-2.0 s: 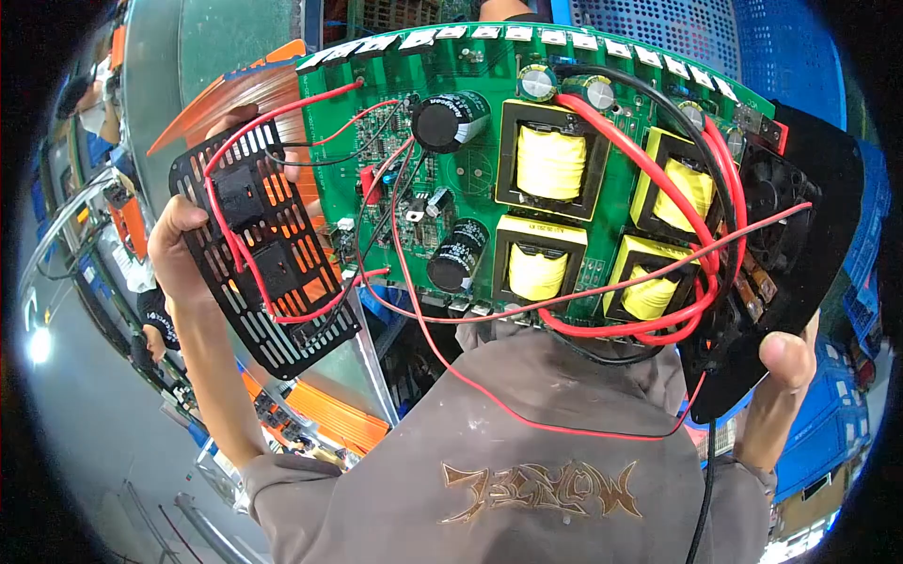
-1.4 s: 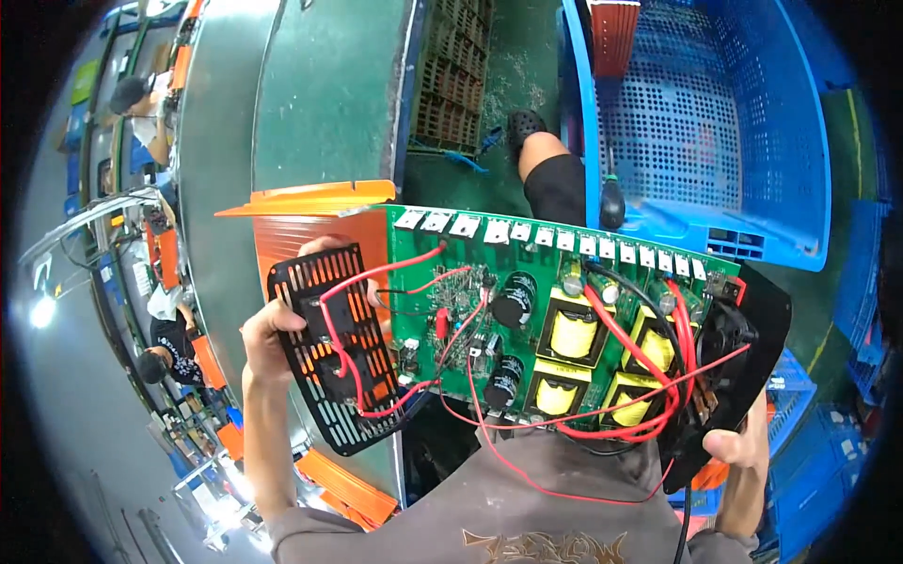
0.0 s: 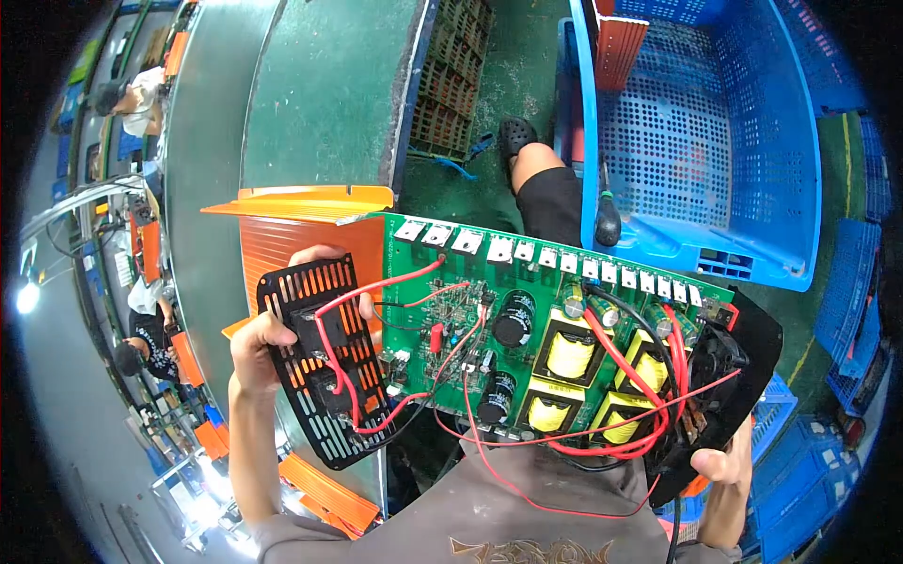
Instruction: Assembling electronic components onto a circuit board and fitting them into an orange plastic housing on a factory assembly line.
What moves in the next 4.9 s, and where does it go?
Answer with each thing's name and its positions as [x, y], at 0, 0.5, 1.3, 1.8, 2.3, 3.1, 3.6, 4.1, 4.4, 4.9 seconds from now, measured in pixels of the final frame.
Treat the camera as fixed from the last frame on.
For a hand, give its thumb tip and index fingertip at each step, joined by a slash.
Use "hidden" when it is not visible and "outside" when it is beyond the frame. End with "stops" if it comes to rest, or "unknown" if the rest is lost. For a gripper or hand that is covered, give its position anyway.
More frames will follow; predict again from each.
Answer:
green circuit board with black end panels: [533, 338] [529, 338] [473, 348] [435, 378] [421, 391] [447, 401] [482, 401] [532, 387] [530, 371] [524, 352]
orange ribbed housing: [308, 247] [308, 247] [308, 247] [308, 247] [308, 247] [308, 247] [308, 247] [475, 329] [487, 356] [538, 344]
left hand: [283, 343]/[337, 247] [283, 334]/[332, 256] [321, 397]/[333, 332] [315, 394]/[347, 335] [267, 348]/[338, 319] [286, 379]/[326, 392] [310, 430]/[279, 381] [434, 429]/[345, 416] [363, 412]/[309, 388] [404, 420]/[343, 413]
right hand: [692, 462]/[705, 363] [699, 445]/[713, 340] [718, 432]/[724, 331] [725, 424]/[729, 323] [743, 426]/[740, 330] [717, 438]/[710, 332] [701, 426]/[684, 341] [705, 416]/[685, 320] [700, 386]/[675, 307] [660, 370]/[696, 271]

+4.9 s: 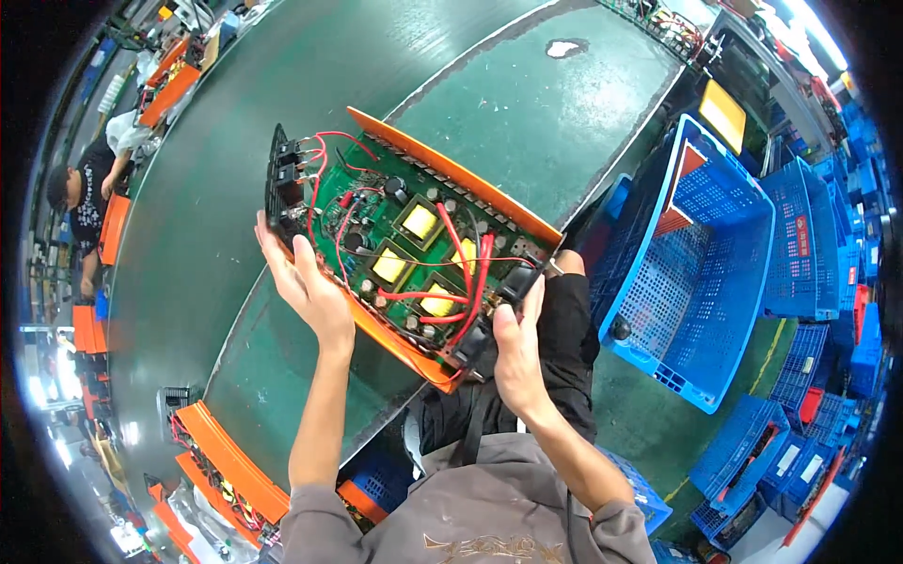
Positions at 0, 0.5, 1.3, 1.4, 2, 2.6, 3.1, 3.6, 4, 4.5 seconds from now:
green circuit board with black end panels: [399, 240] [409, 248] [436, 225] [430, 226] [276, 398] [249, 440] [239, 433] stops
orange ribbed housing: [409, 247] [416, 253] [441, 228] [435, 229] [285, 398] [258, 440] [264, 424] stops
left hand: [298, 237]/[260, 214] [384, 296]/[316, 272] [425, 297]/[344, 277] [416, 299]/[341, 275] [262, 444]/[219, 442] [250, 485]/[216, 477] [336, 462]/[338, 462] [564, 369]/[565, 333] [614, 340]/[617, 309] [632, 310]/[630, 298]
right hand: [488, 314]/[538, 270] [585, 299]/[565, 281] [552, 168]/[534, 140] [550, 175]/[523, 148] [343, 386]/[329, 372] [318, 448]/[310, 431] [421, 435]/[396, 400] [597, 385]/[595, 350] [620, 361]/[628, 328] [631, 350]/[640, 320]

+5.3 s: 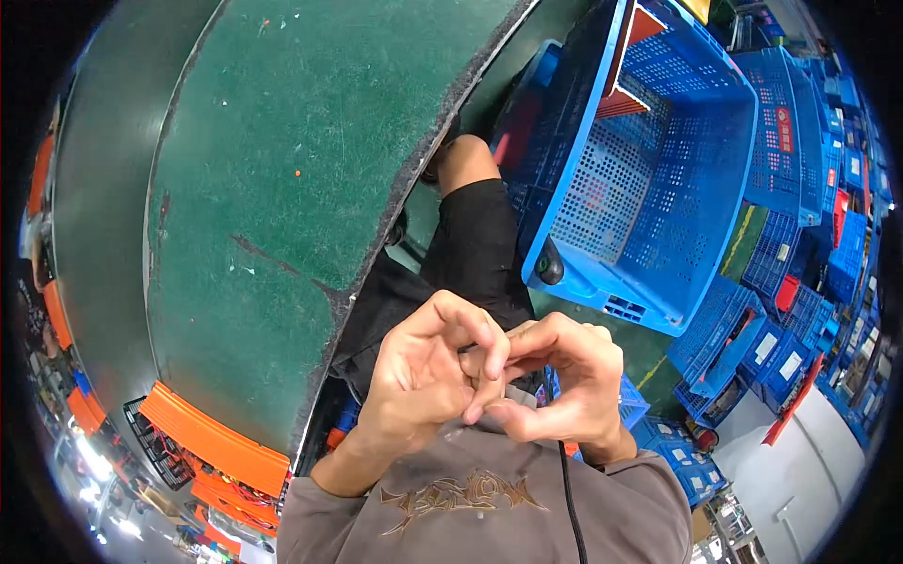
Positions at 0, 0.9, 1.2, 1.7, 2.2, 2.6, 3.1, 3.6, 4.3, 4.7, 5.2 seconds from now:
orange ribbed housing: [629, 68] [629, 68] [629, 68] [632, 55] [644, 69] [658, 96] [770, 201] outside [367, 74] [373, 87] [361, 53]
left hand: [468, 401]/[477, 332] [480, 291]/[474, 242] [473, 266]/[469, 223] [444, 234]/[479, 213] [426, 263]/[454, 244] [441, 318]/[444, 292] [405, 451]/[400, 407] [357, 476]/[348, 445] [327, 470]/[309, 443] [325, 459]/[306, 429] [281, 296]/[244, 260]
right hand: [485, 406]/[501, 355] [679, 120]/[699, 134] [642, 67]/[630, 79] [629, 43]/[612, 57] [634, 62]/[629, 64] [673, 96]/[665, 87] [815, 251]/[818, 233] [801, 215]/[819, 185] [554, 159]/[478, 114] [537, 182]/[486, 131] [718, 8]/outside

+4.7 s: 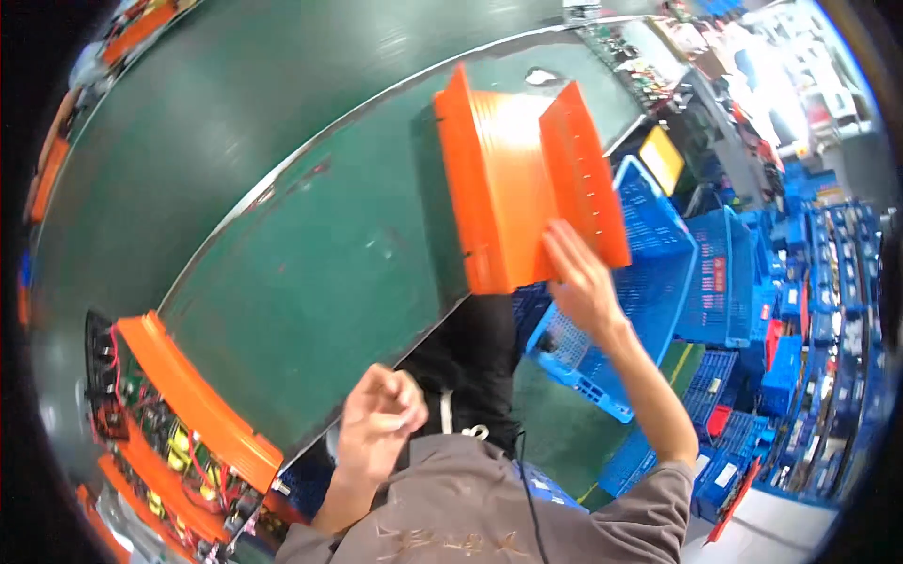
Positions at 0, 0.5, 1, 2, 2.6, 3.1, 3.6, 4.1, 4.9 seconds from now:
orange ribbed housing: [525, 190] [529, 171] [507, 168] [460, 188] [465, 191] [468, 192] [482, 190] [580, 209] [580, 209]
green circuit board with black end panels: [628, 63] [628, 63] [628, 63] [627, 78] [623, 87] [624, 100] [681, 175] [652, 253] [532, 335]
left hand: [398, 423]/[388, 392] [453, 266]/[433, 235] [485, 215]/[427, 160] [440, 241]/[375, 190] [447, 229]/[385, 186] [442, 229]/[385, 174] [446, 218]/[401, 159] [575, 73]/[564, 75] [540, 170]/[525, 173]
right hand: [563, 275]/[550, 237] [675, 187]/[677, 174] [687, 103]/[671, 108] [685, 120]/[669, 122] [683, 143]/[670, 140] [689, 179]/[672, 171] [710, 297]/[690, 266] [674, 407]/[662, 359] [600, 490]/[594, 435]

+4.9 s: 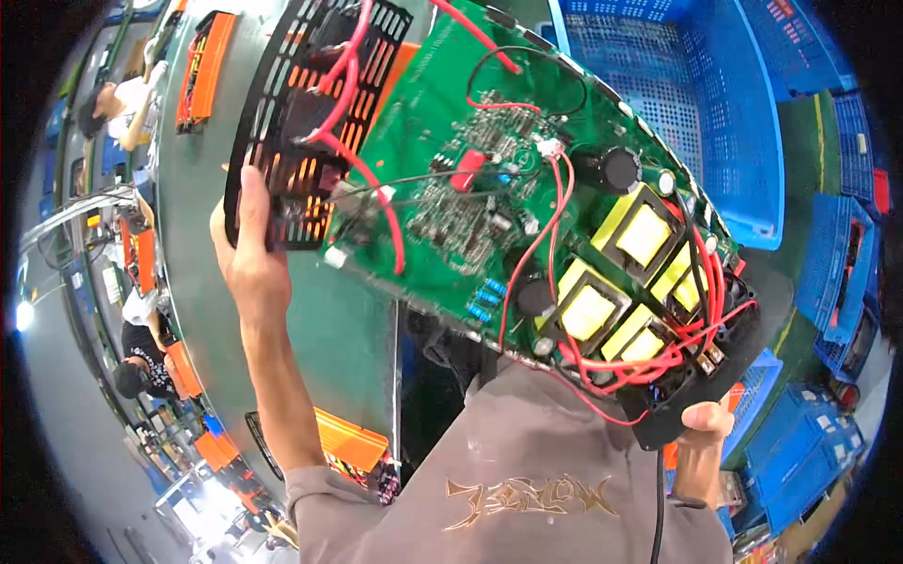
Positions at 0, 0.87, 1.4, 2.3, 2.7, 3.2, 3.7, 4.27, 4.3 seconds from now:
green circuit board with black end panels: [543, 211] [563, 217] [555, 203] [556, 201] [549, 220] [536, 216] [531, 213] [537, 200] [538, 198]
left hand: [244, 175]/[276, 157] [323, 162]/[310, 129] [298, 149]/[289, 119] [293, 153]/[285, 126] [313, 184]/[308, 160] [298, 189]/[298, 172] [297, 202]/[294, 185] [294, 190]/[291, 174] [295, 187]/[294, 173]
right hand: [688, 418]/[692, 312] [690, 389]/[692, 304] [697, 376]/[692, 289] [696, 386]/[694, 293] [673, 389]/[670, 303] [676, 380]/[672, 297] [674, 378]/[676, 292] [687, 380]/[683, 289] [686, 382]/[684, 290]

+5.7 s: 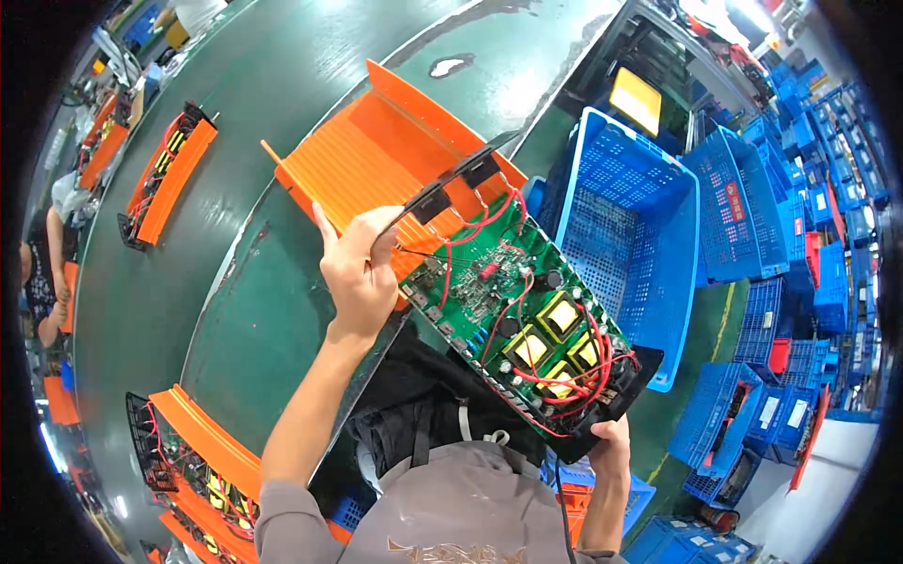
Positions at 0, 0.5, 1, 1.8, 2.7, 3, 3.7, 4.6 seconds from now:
left hand: [394, 225]/[399, 214] [359, 238]/[333, 206] [296, 210]/[250, 180] [304, 193]/[269, 172] [322, 181]/[291, 149] [322, 187]/[291, 149] [313, 195]/[278, 161] [329, 158]/[291, 137]
right hand: [596, 429]/[593, 379] [610, 400]/[607, 365] [618, 406]/[620, 364] [638, 403]/[619, 370] [618, 425]/[597, 394] [623, 421]/[604, 389] [634, 403]/[613, 371] [639, 421]/[616, 388]

